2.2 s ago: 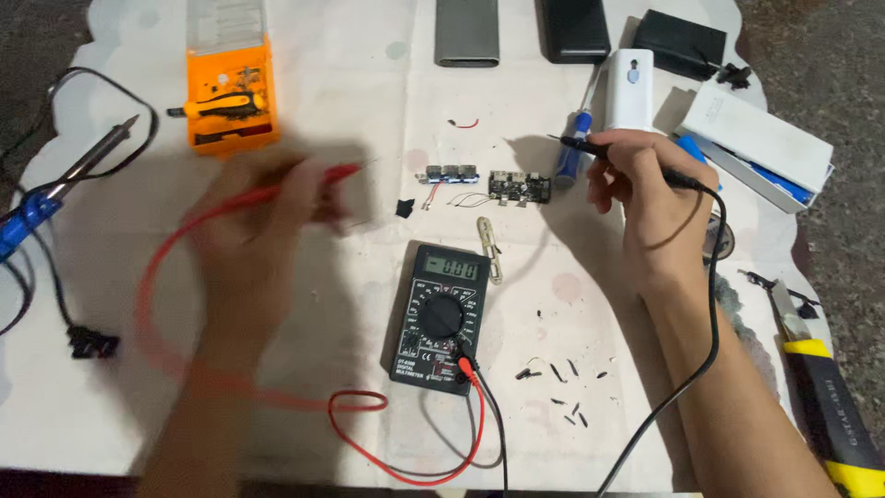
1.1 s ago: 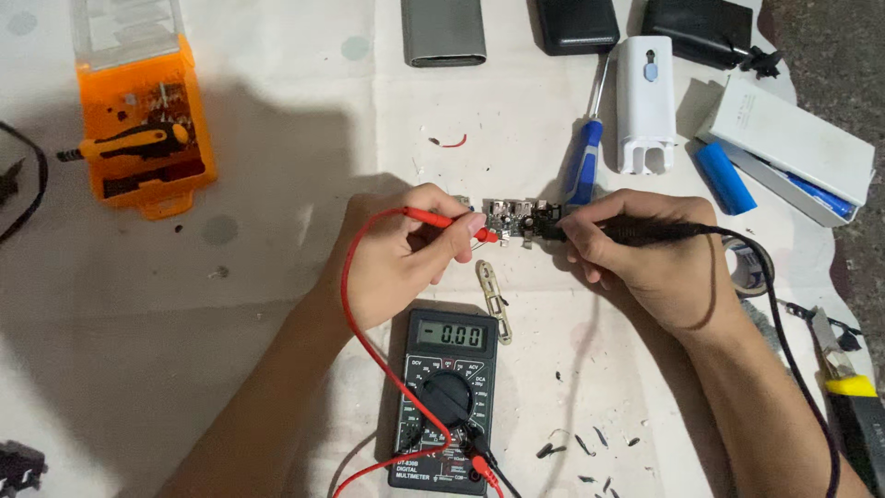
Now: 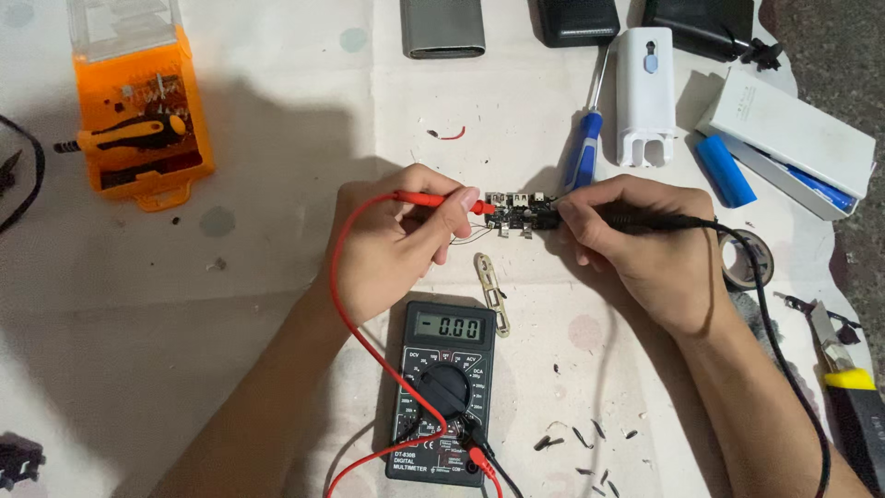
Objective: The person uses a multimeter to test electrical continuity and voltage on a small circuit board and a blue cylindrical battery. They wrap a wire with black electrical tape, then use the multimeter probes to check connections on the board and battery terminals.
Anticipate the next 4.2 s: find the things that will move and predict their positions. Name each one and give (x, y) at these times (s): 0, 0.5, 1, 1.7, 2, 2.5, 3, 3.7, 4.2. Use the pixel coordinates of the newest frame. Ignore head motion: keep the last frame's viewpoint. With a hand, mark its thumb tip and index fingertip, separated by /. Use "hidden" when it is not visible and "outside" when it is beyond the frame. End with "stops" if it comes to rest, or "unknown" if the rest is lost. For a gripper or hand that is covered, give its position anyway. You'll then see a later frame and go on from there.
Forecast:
red multimeter probe: (442, 202) (446, 206) (447, 207) (449, 206) (449, 206) (405, 172) (417, 176) (449, 212) (452, 236)
black multimeter probe: (619, 220) (605, 222) (605, 223) (606, 222) (606, 222) (759, 189) (800, 183) (654, 233) (598, 246)
blue cylindrical battery: (725, 170) (725, 170) (725, 170) (725, 170) (725, 170) (725, 170) (723, 158) (561, 219) (528, 233)
left hand: (467, 198)/(463, 207) (473, 205)/(467, 210) (475, 206)/(467, 215) (478, 204)/(469, 212) (478, 205)/(470, 214) (430, 163)/(435, 180) (451, 185)/(453, 175) (484, 213)/(509, 185) (490, 232)/(503, 207)
right hand: (570, 214)/(561, 208) (555, 219)/(547, 208) (557, 221)/(548, 212) (559, 220)/(549, 212) (557, 219)/(548, 212) (711, 143)/(680, 157) (730, 189)/(761, 166) (588, 247)/(590, 216) (539, 268)/(548, 237)

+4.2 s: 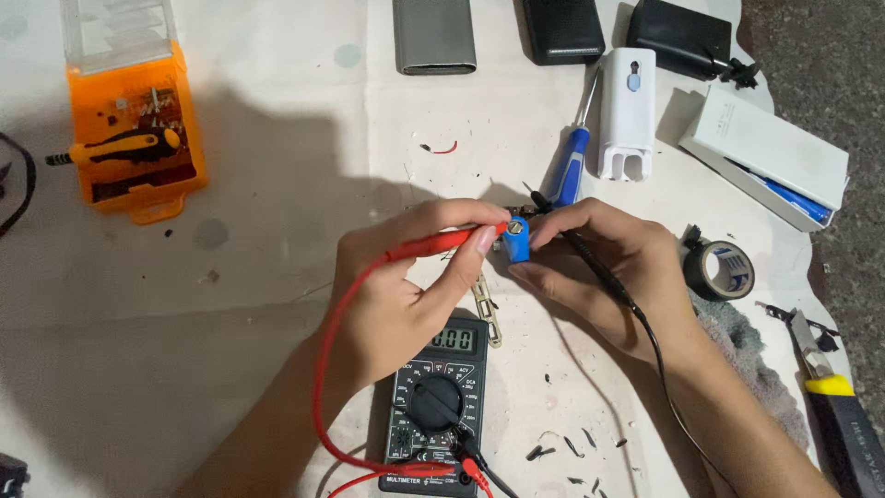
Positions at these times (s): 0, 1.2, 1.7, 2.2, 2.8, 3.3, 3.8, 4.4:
red multimeter probe: (445, 242) (417, 276) (335, 217) (331, 218) (424, 291) (436, 327) (442, 321) (443, 314)
black multimeter probe: (584, 252) (584, 259) (585, 277) (591, 280) (596, 257) (593, 263) (612, 266) (603, 262)
blue cylindrical battery: (517, 239) (501, 238) (446, 199) (449, 197) (499, 244) (528, 276) (546, 283) (545, 280)
left hand: (482, 239)/(494, 214) (492, 240)/(485, 224) (389, 175)/(409, 172) (391, 174)/(407, 169) (493, 258)/(480, 239) (525, 314)/(523, 272) (535, 344)/(527, 304) (545, 324)/(534, 291)
right hand: (528, 273)/(537, 244) (530, 281)/(524, 245) (553, 269)/(537, 238) (553, 261)/(534, 228) (521, 276)/(523, 222) (519, 298)/(533, 224) (534, 304)/(553, 233) (531, 309)/(548, 234)

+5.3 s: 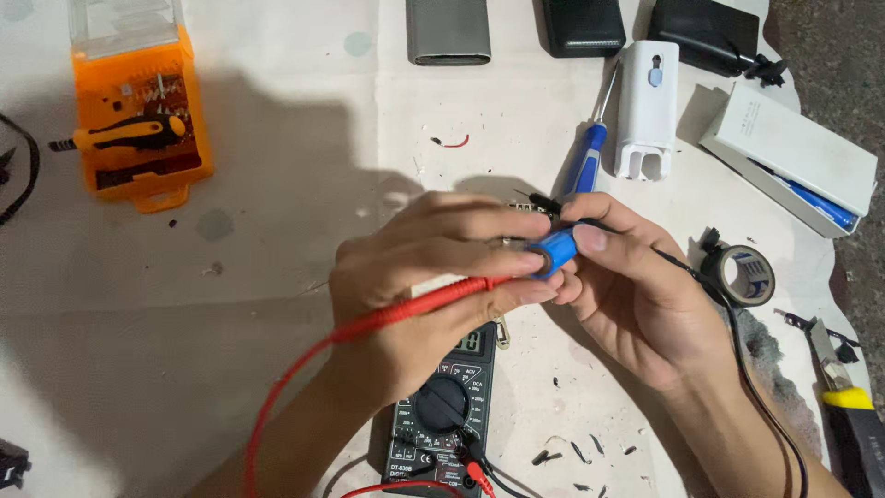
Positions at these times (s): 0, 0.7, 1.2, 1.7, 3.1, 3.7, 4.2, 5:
red multimeter probe: (429, 302) (362, 231) (354, 218) (360, 213) (325, 137) (337, 137) (289, 136) (376, 239)
black multimeter probe: (615, 238) (645, 221) (660, 254) (726, 232) (698, 206) outside (596, 79) (587, 198)
blue cylindrical battery: (552, 252) (513, 212) (496, 198) (480, 193) (400, 139) stops
silver-grey power bank case: (448, 28) (448, 28) (448, 28) (448, 28) (448, 28) (448, 28) (521, 54) (515, 202)
left hand: (542, 292)/(527, 262) (445, 196)/(445, 194) (428, 181)/(436, 184) (436, 177)/(424, 173) (353, 117)/(357, 90) (359, 119)/(355, 74) (333, 101)/(352, 64) (459, 241)/(482, 203)
right hand: (594, 227)/(568, 215) (678, 193)/(589, 189) (689, 211)/(606, 225) (761, 172)/(658, 205) (650, 180)/(629, 175) outside (466, 164)/(568, 80) (519, 240)/(540, 193)

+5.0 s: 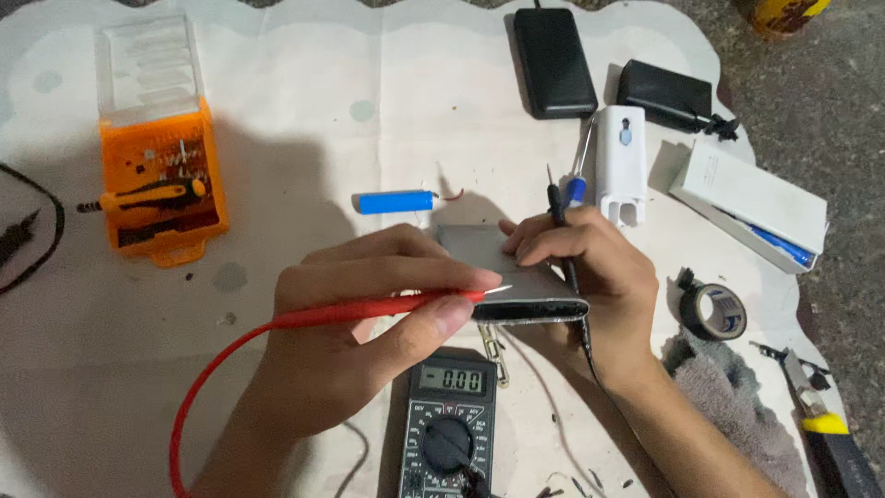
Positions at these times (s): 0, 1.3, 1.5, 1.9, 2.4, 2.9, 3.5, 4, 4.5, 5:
red multimeter probe: (387, 306) (395, 327) (401, 329) (415, 313) (426, 325) (437, 330) (416, 320) (398, 289) (349, 241) (391, 231)
black multimeter probe: (567, 260) (576, 247) (574, 249) (571, 252) (566, 251) (563, 258) (564, 258) (570, 249) (644, 239) (628, 213)
silver-grey power bank case: (509, 271) (518, 268) (515, 267) (512, 266) (507, 266) (505, 264) (504, 266) (512, 258) (569, 182) (532, 177)
left hand: (460, 304)/(480, 272) (483, 312)/(450, 293) (490, 316)/(457, 292) (473, 313)/(466, 278) (508, 322)/(462, 292) (518, 322)/(464, 287) (493, 306)/(448, 278) (451, 276)/(438, 254) (383, 228)/(393, 219) (410, 221)/(413, 215)
right hand: (511, 299)/(525, 254) (508, 285)/(533, 245) (505, 283)/(532, 245) (500, 283)/(524, 246) (498, 284)/(524, 247) (495, 283)/(519, 247) (498, 287)/(519, 250) (502, 276)/(524, 242) (571, 195)/(578, 178) (561, 201)/(566, 180)

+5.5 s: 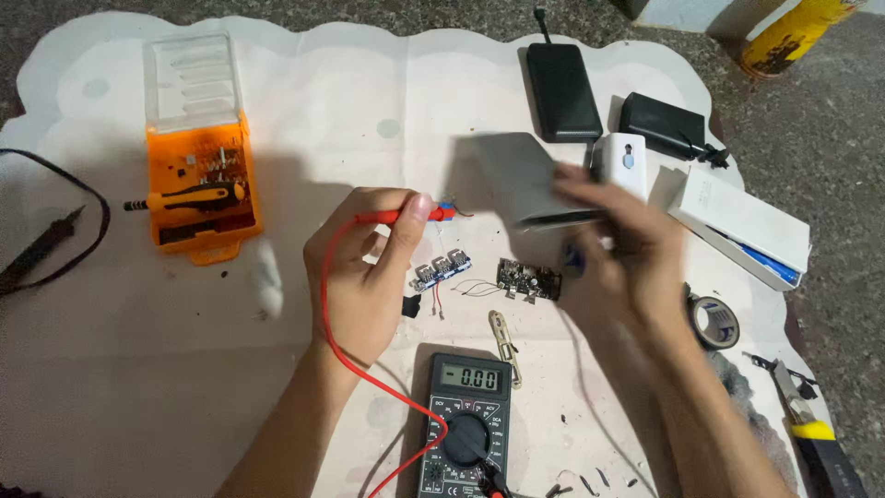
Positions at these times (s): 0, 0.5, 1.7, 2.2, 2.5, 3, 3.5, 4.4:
red multimeter probe: (407, 216) (402, 217) (433, 236) (452, 273) (456, 276) (461, 275) (460, 269) (467, 277)
black multimeter probe: (606, 228) (558, 220) (599, 258) (638, 230) (633, 255) (605, 301) (603, 301) (615, 290)
silver-grey power bank case: (532, 180) (500, 181) (508, 184) stops
black circuit board with USB ports: (530, 281) (530, 281) (531, 281) (520, 300) stops
left hand: (418, 204)/(420, 205) (416, 204)/(414, 208) (447, 225)/(453, 238) (468, 266)/(464, 286) (474, 274)/(467, 291) (485, 274)/(480, 281) (478, 266)/(479, 275) (486, 276)/(487, 281)
right hand: (563, 226)/(559, 194) (549, 249)/(523, 209) (556, 305)/(568, 261) (614, 252)/(589, 215) (620, 228)/(599, 251) (560, 285)/(554, 309) (552, 287)/(543, 307) (563, 267)/(557, 302)

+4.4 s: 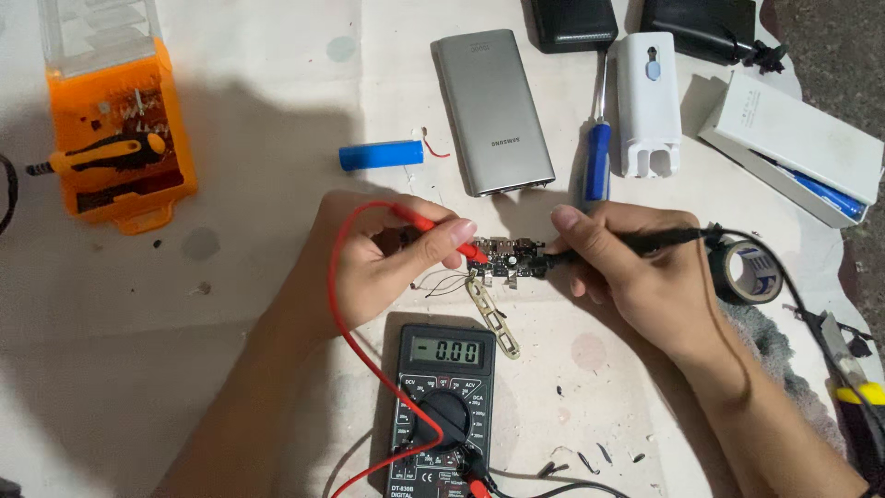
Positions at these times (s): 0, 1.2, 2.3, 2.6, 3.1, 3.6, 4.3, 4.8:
left hand: (462, 232)/(466, 238) (472, 240)/(460, 253) stops

